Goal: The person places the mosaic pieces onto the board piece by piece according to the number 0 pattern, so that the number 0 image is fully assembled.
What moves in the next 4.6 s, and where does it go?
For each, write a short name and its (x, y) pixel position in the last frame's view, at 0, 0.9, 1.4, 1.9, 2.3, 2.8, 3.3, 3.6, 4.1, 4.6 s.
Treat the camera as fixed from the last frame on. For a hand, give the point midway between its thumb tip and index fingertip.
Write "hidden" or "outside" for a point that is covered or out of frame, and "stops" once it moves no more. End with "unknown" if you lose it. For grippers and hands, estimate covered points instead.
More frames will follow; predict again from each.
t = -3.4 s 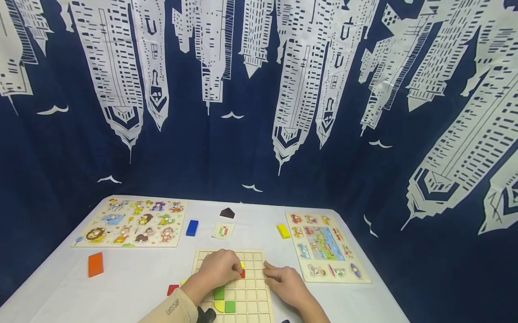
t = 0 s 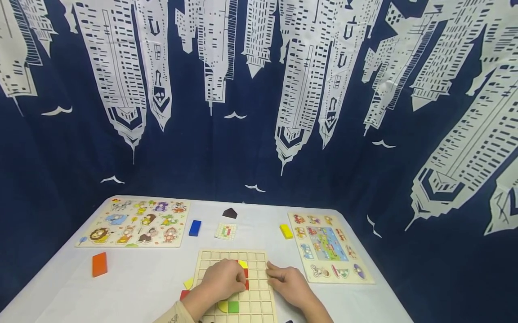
red square mosaic tile: (185, 294) (185, 294) (186, 295) (186, 293) (193, 290) (233, 296) (247, 296) stops
left hand: (250, 288) (190, 276) (191, 298) (191, 297) (199, 293) (239, 301) (252, 300) (250, 296) (191, 280) (193, 288)

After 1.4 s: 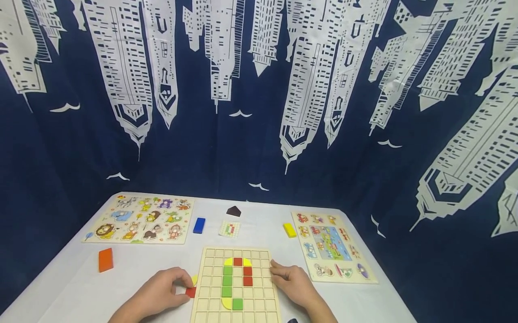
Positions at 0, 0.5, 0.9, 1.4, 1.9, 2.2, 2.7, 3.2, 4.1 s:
red square mosaic tile: (191, 292) (191, 290) (198, 287) (237, 294) (251, 294) stops
yellow quarter-circle mosaic tile: (194, 279) (194, 279) (194, 279) (194, 279) (194, 279) (194, 279) (194, 279) (195, 279) (223, 287)
left hand: (196, 295) (196, 294) (205, 290) (244, 299) (256, 298) (255, 294) (196, 277) (198, 285) (225, 292)

